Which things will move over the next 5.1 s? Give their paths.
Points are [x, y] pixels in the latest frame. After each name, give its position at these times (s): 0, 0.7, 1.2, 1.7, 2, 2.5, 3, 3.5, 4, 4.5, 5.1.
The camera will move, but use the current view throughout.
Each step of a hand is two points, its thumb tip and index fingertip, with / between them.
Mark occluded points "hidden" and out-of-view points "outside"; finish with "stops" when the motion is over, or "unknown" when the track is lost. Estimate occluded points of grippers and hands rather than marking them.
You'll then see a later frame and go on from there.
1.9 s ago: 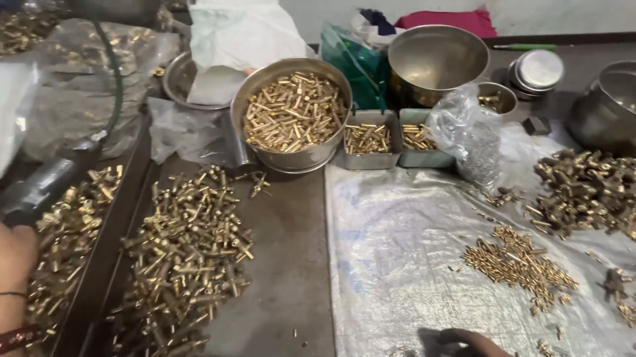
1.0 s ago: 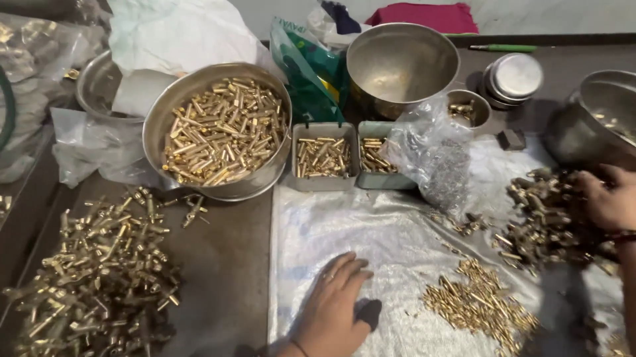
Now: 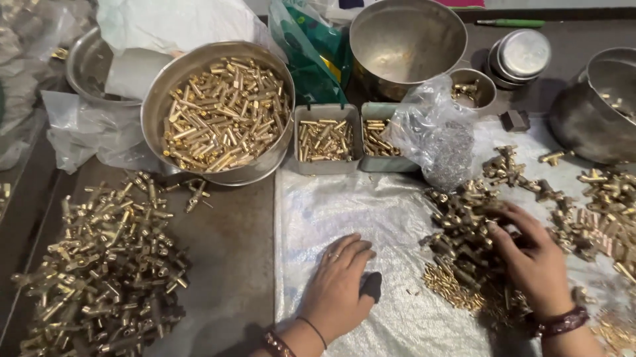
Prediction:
bunch of dark brass fittings: [469, 226] [440, 230] [414, 225] stops
bunch of brass tubes: [611, 233] [611, 233] [611, 233] [611, 233] [611, 233] [603, 250] [586, 244] [539, 258] [470, 273] stops
left hand: [365, 289]/[369, 253] [294, 315]/[309, 304] [280, 314]/[300, 306] outside/[386, 344] [326, 332]/[347, 315] [306, 339]/[329, 320] [317, 331]/[335, 312] [329, 322]/[343, 308] [227, 240]/[248, 224] [348, 341]/[355, 308] [340, 334]/[361, 315]
right hand: [493, 228]/[496, 209] [478, 253]/[481, 236] [457, 286]/[458, 268] [417, 356]/[413, 339] [632, 254]/outside [628, 220]/outside [599, 239]/[618, 240] [539, 271]/[547, 264] [464, 293]/[464, 278] [388, 307]/[389, 293] [374, 304]/[376, 291]

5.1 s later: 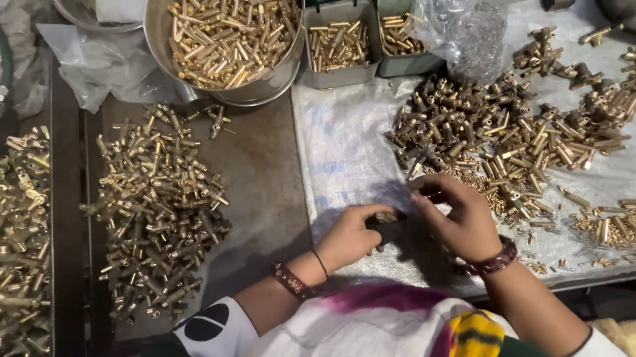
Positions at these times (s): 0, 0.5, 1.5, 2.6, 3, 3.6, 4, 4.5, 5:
brass cross fitting: [388, 216] [386, 220] [380, 224] [390, 217] [387, 220] [379, 231] [377, 225] [376, 218] [373, 217]
left hand: [380, 232]/[399, 214] [391, 239]/[407, 221] [384, 242]/[404, 228] [384, 234]/[400, 223] [381, 240]/[400, 226] [385, 215]/[390, 232] [381, 204]/[388, 226] [378, 194]/[386, 224] [368, 199]/[381, 213]
right hand: [415, 201]/[415, 189] [407, 212]/[412, 201] [513, 184]/[523, 170] [414, 202]/[410, 198] [401, 213]/[406, 210] [431, 212]/[432, 197] [426, 210]/[426, 201] [411, 215]/[405, 198] [388, 221]/[387, 206]

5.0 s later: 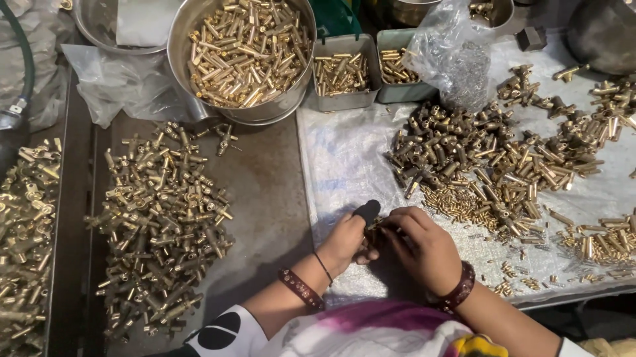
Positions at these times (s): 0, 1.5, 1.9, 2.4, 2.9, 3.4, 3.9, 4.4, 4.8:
brass cross fitting: [373, 233] [375, 232] [382, 236] [386, 225] [389, 232] [386, 234] [378, 226] [373, 213] [389, 227]
left hand: [368, 215]/[380, 228] [379, 246]/[397, 228] [381, 251]/[399, 241] [386, 239]/[399, 225] [380, 250]/[403, 234] [383, 250]/[399, 233] [381, 237]/[395, 227] [376, 228]/[387, 214] [383, 246]/[397, 232]
right hand: [388, 235]/[387, 220] [431, 214]/[437, 201] [435, 213]/[440, 202] [430, 226]/[432, 220] [427, 219]/[428, 209] [402, 236]/[404, 225] [422, 200]/[421, 185] [417, 213]/[419, 201] [412, 217]/[407, 208]

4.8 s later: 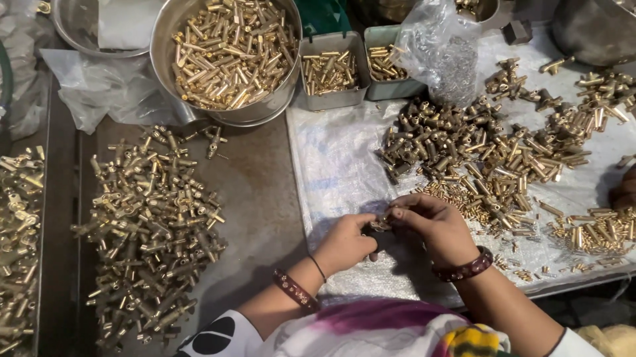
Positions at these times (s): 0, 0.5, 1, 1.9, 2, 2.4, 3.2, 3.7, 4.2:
brass cross fitting: [381, 224] [378, 227] [373, 226] [360, 242] [358, 239] [354, 242] [352, 247] [353, 243] [350, 237]
left hand: [375, 243]/[389, 229] [371, 245]/[386, 230] [370, 243]/[386, 229] [374, 219]/[382, 232] [368, 215]/[378, 232] [360, 203]/[371, 230] [358, 209]/[366, 221] [367, 215]/[375, 230] [355, 212]/[362, 201]
right hand: [402, 213]/[398, 204] [395, 218]/[393, 207] [388, 221]/[388, 210] [421, 193]/[420, 183] [415, 195]/[416, 186] [407, 197]/[417, 191] [370, 229]/[372, 215] [433, 179]/[439, 167] [378, 244]/[372, 233]

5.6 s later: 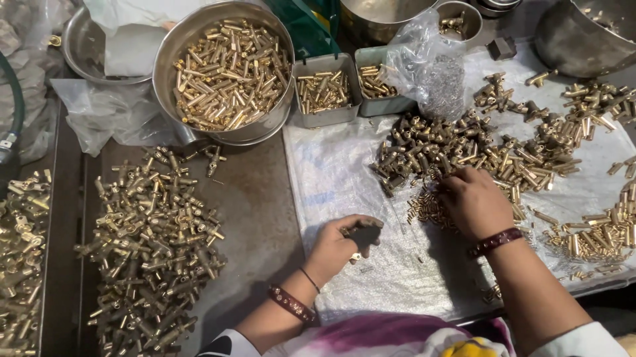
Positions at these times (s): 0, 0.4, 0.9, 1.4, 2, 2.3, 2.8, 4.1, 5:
brass cross fitting: [355, 257] [354, 259] [353, 261] [352, 263] [345, 260] [359, 268] [354, 266] [324, 214] [292, 190]
brass cross fitting: [360, 231] [364, 237] [361, 239] [360, 239] [360, 239] [370, 250] [363, 244] hidden [309, 177]
left hand: [370, 235]/[380, 224] [373, 249]/[379, 240] [366, 252]/[374, 246] [373, 235]/[379, 247] [360, 218]/[370, 240] [370, 230]/[383, 251] [363, 221]/[380, 248] [337, 218]/[339, 203] [370, 238]/[379, 221]
right hand: [441, 194]/[442, 182] [396, 220]/[389, 206] [378, 237]/[380, 225] [389, 232]/[387, 217] [410, 184]/[419, 179] [413, 185]/[415, 173] [417, 192]/[420, 180] [403, 236]/[402, 228] [407, 180]/[422, 170]

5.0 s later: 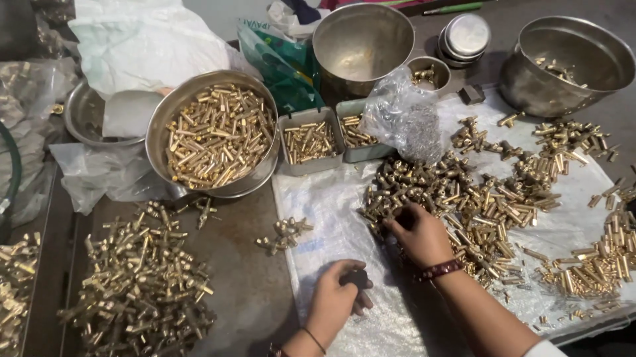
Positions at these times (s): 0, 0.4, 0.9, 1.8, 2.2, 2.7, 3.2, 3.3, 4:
brass cross fitting: [392, 215] [353, 280] [362, 279] [359, 278] [360, 278] [363, 283] [358, 282] [357, 282] [349, 282]
left hand: [356, 284]/[364, 266] [345, 269]/[360, 264] [359, 299]/[371, 265] [364, 294]/[372, 278] [367, 292]/[372, 279] [355, 301]/[369, 279] [358, 289]/[366, 284] [357, 281]/[367, 281] [349, 259]/[358, 281]
right hand: [387, 224]/[401, 214] [387, 265]/[387, 251] [389, 275]/[390, 262] [454, 233]/[463, 224] [385, 264]/[380, 250] [376, 264]/[373, 262] [366, 284]/[367, 269] [364, 290]/[365, 272] [415, 227]/[408, 220]

